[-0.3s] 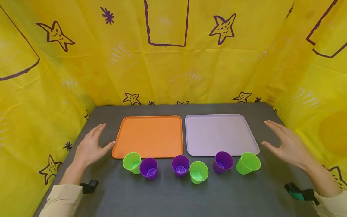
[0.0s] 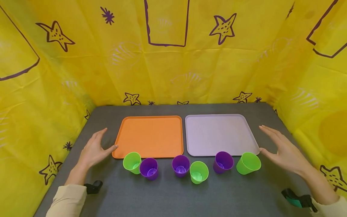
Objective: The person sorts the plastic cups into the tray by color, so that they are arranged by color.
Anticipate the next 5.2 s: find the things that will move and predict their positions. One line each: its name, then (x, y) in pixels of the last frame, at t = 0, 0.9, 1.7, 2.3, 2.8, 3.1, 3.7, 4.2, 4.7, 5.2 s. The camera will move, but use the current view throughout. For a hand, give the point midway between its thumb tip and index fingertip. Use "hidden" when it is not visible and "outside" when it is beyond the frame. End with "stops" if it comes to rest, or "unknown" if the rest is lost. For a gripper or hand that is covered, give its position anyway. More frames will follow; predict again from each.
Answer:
green plastic cup: (248, 163) (248, 163) (248, 163) (249, 162) (250, 148) (244, 140) (225, 128) (204, 125) (183, 124) (166, 124)
left hand: (108, 137) (111, 144) (112, 147) stops
right hand: (260, 140) (252, 157) (248, 162) (249, 161) (249, 148) (243, 139) (223, 127) (200, 123) (178, 123) (160, 123)

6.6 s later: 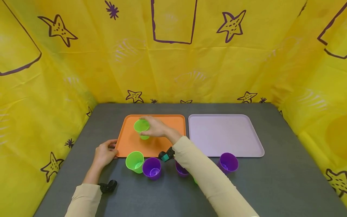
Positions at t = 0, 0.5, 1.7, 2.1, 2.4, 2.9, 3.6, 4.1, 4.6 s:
green plastic cup: (143, 129) (138, 131) (132, 132) stops
right hand: (137, 127) (132, 128) (126, 127) (126, 126) (125, 127) (121, 144) (126, 160) (127, 164) (126, 163)

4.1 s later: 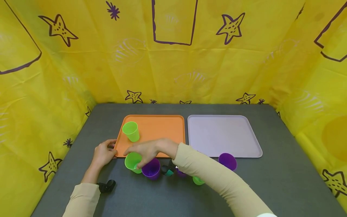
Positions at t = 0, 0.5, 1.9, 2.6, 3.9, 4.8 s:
green plastic cup: (133, 163) (132, 162) (146, 138) (151, 133) stops
right hand: (127, 163) (125, 163) (140, 136) (145, 130) (148, 124) (165, 138)

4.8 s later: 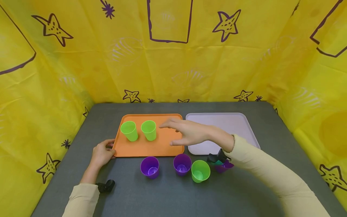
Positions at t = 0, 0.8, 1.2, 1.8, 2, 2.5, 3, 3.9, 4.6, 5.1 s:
green plastic cup: (201, 171) (201, 171) (201, 171) (201, 171) (201, 172) (201, 170) (202, 156) (190, 137) (177, 132) (173, 130)
right hand: (162, 137) (190, 161) (196, 165) (199, 173) (199, 173) (200, 171) (201, 157) (188, 137) (175, 130) (170, 127)

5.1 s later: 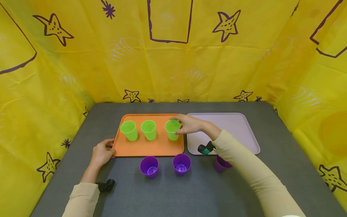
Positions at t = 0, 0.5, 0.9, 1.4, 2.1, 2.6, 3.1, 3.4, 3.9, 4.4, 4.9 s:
right hand: (170, 127) (167, 126) (167, 126) (167, 124) (172, 119) (190, 114) (214, 115) (227, 120) (247, 127) (259, 134) (259, 139)

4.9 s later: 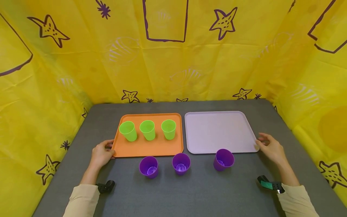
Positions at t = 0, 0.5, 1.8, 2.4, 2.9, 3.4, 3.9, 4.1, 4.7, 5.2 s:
purple plastic cup: (149, 167) (149, 167) (149, 167) (149, 167) (149, 167) (149, 167) (149, 167) (149, 167) (149, 162) (155, 150)
left hand: (110, 147) (110, 147) (104, 141) (122, 145) (138, 156) (145, 165) (147, 167) (147, 168) (148, 163) (155, 152)

